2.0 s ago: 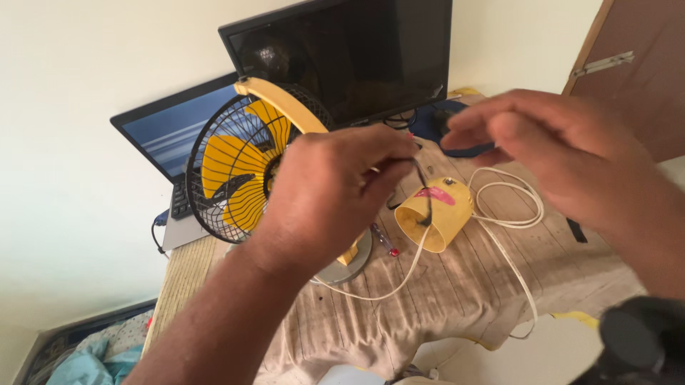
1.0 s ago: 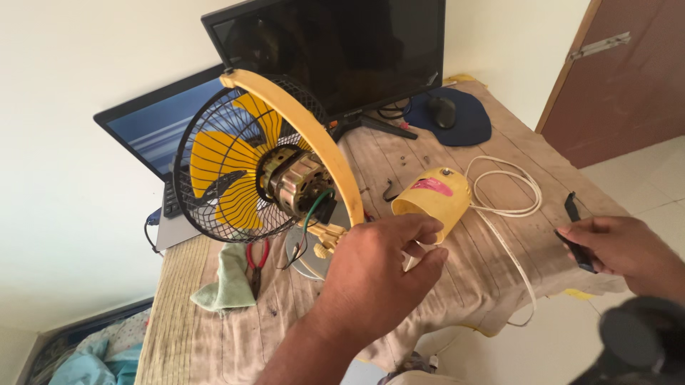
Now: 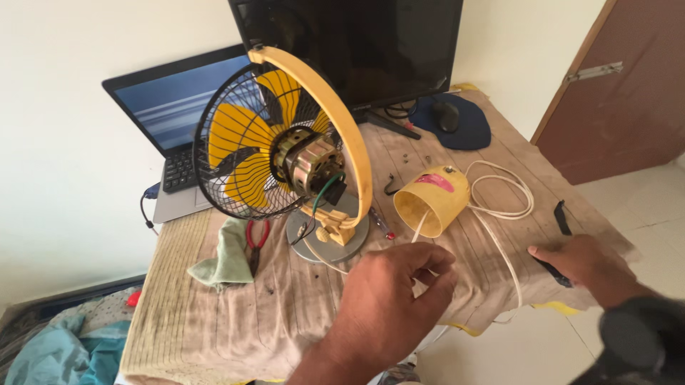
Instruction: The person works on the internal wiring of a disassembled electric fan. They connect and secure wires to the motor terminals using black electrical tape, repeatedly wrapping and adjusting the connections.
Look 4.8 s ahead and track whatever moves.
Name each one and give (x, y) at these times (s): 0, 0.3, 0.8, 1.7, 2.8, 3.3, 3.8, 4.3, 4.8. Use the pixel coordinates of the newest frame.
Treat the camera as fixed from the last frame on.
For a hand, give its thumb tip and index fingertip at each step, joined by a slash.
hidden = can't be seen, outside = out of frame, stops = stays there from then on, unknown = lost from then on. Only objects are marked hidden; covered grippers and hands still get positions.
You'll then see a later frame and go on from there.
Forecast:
white power cord: (415, 235) (398, 247) (350, 259) (299, 236) (358, 247) (367, 242) (353, 240) (355, 242) (364, 245)
strip of black electrical tape: (554, 272) (485, 238) stops
green-sleeved fan motor wires: (317, 201) (317, 201) (317, 201) (289, 154) (301, 167) (303, 169) (300, 152) (307, 170) (302, 148)
left hand: (448, 280)/(446, 262) (400, 290)/(395, 276) (301, 252)/(302, 245) (280, 192)/(278, 182) (286, 153)/(282, 161) (287, 155)/(283, 161) (284, 157)/(283, 158) (272, 157)/(276, 158) (280, 156)/(293, 152)
right hand: (530, 251)/(571, 273) (545, 252)/(567, 265) (448, 209)/(464, 198) (293, 206)/(284, 181) (304, 170)/(300, 164) (308, 165)/(286, 122) (306, 150)/(306, 144) (303, 143)/(306, 143) (305, 143)/(307, 143)

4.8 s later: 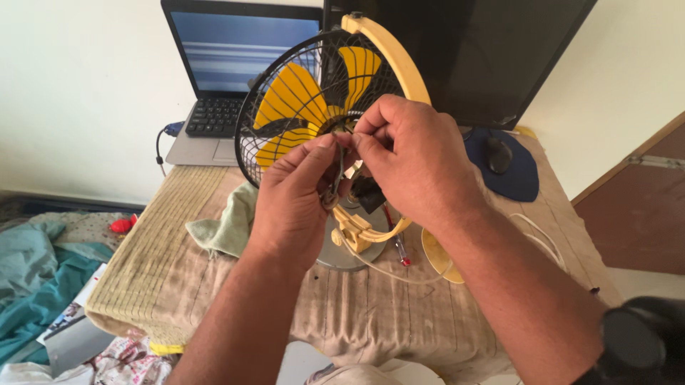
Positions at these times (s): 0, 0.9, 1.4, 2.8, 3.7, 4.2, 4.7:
white power cord: (385, 273) (387, 272) (387, 258) (391, 251) stops
green-sleeved fan motor wires: (352, 139) hidden hidden (383, 166) (384, 162) (379, 164) (379, 166)
left hand: (325, 140)/(341, 140) (396, 145)/(397, 137) (404, 145)/(403, 139) (393, 114)/(397, 121) (388, 116)/(393, 126) (369, 108)/(372, 114) (376, 111)/(377, 115)
right hand: (359, 135)/(361, 136) (404, 124)/(400, 122) (408, 128)/(428, 131) (393, 100)/(421, 118) (409, 105)/(428, 109) (391, 58)/(417, 79) (381, 97)/(408, 115)

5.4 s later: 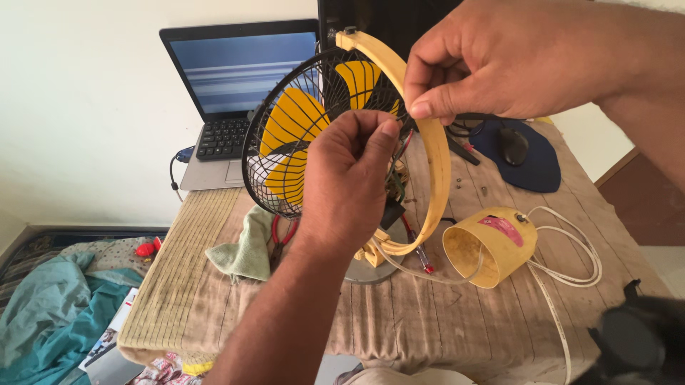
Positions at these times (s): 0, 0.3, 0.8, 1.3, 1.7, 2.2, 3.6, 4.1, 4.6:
white power cord: (415, 275) (418, 273) (416, 270) (410, 246) (379, 252) (293, 242) (420, 276) (415, 269) (421, 281)
green-sleeved fan motor wires: (396, 182) (398, 183) (401, 179) (396, 179) (396, 179) hidden (379, 171) stops
left hand: (394, 123)/(397, 129) (392, 121)/(395, 129) (394, 116)/(397, 122) (334, 95)/(341, 103) (249, 142)/(259, 141) (236, 180)/(251, 181) (362, 172)/(344, 184) (365, 169)/(344, 179) (362, 173)/(354, 185)
right hand: (412, 115)/(430, 113) (434, 58)/(439, 62) (403, 115)/(427, 121) (424, 64)/(426, 76) (391, 157)/(389, 149) (363, 208)/(356, 181) (384, 180)/(385, 174) (384, 164)/(393, 155) (378, 156)/(380, 157)

